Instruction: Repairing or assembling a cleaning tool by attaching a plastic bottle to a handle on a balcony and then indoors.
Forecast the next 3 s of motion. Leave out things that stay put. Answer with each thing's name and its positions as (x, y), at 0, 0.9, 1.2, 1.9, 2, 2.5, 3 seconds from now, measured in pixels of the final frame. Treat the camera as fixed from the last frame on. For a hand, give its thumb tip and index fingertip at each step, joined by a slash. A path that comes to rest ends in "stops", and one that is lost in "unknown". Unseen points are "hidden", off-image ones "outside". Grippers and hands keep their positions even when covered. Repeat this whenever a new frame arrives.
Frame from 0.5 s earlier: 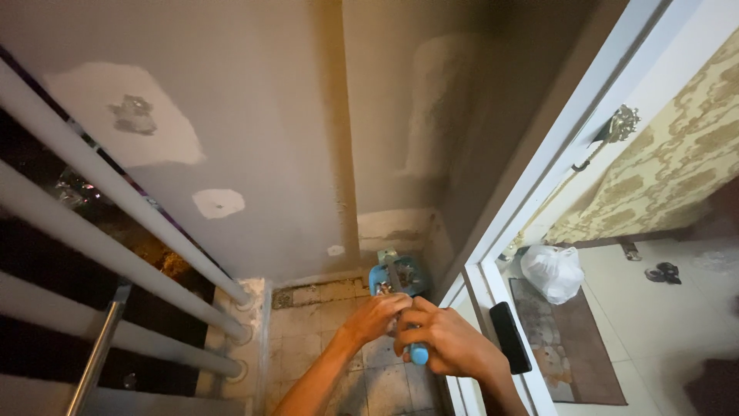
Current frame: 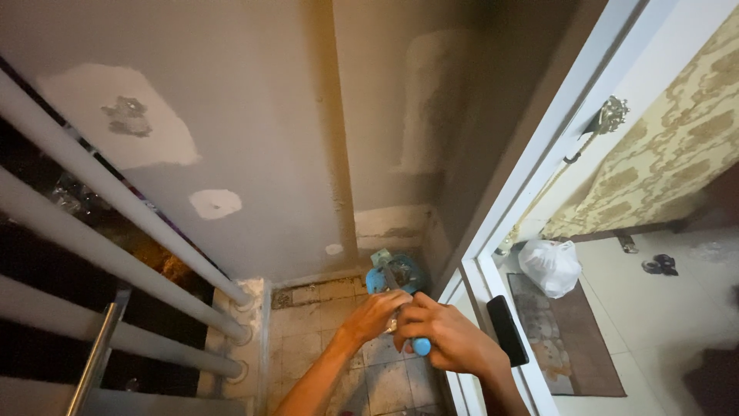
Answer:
cleaning tool handle with blue cap: (419, 342) (416, 344) (420, 341) (418, 339) (417, 337) (403, 335) (375, 327)
small shiny wrapper scrap: (391, 326) (377, 350) stops
left hand: (403, 314)/(410, 301) (403, 313)/(411, 293) (402, 311)/(411, 296) (403, 309)/(409, 295) (402, 308)/(409, 293) (390, 317)/(392, 294) (372, 320)/(371, 301)
right hand: (424, 350)/(405, 351) (409, 355)/(398, 354) (428, 349)/(403, 349) (429, 346)/(399, 347) (431, 346)/(400, 345) (401, 342)/(383, 330) (364, 340)/(344, 327)

